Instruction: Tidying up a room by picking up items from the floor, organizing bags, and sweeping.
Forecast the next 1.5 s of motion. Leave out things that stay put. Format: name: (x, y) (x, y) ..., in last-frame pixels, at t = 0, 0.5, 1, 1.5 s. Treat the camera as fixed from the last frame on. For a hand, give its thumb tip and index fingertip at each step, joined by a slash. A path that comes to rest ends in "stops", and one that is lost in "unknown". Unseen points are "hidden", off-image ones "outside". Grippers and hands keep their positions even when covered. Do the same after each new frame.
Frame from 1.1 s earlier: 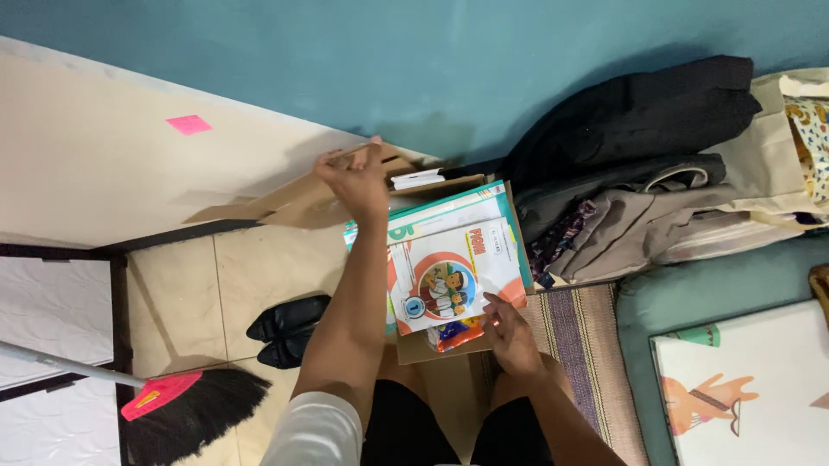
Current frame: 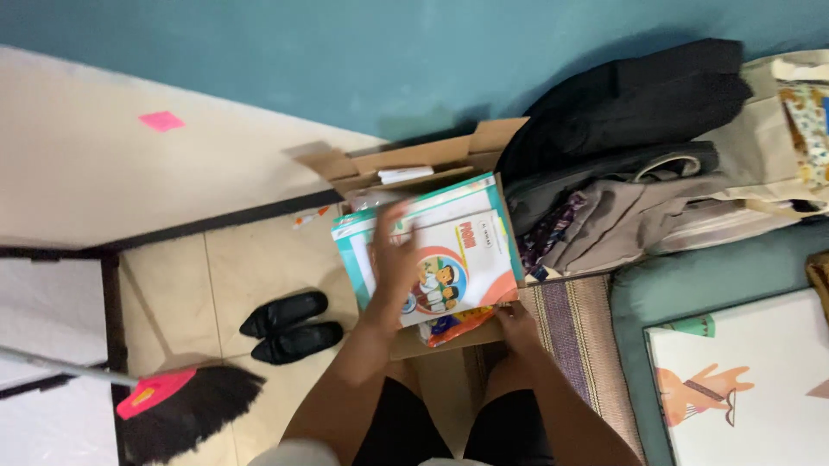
open cardboard box with books: (434, 246) (423, 261) (431, 265) (416, 257)
left hand: (419, 222)/(409, 203) (361, 312)/(365, 303) (384, 332)/(384, 320) (372, 320)/(375, 316)
right hand: (495, 308)/(501, 297) (480, 306)/(483, 292) (482, 282)/(484, 270) (474, 275)/(476, 267)

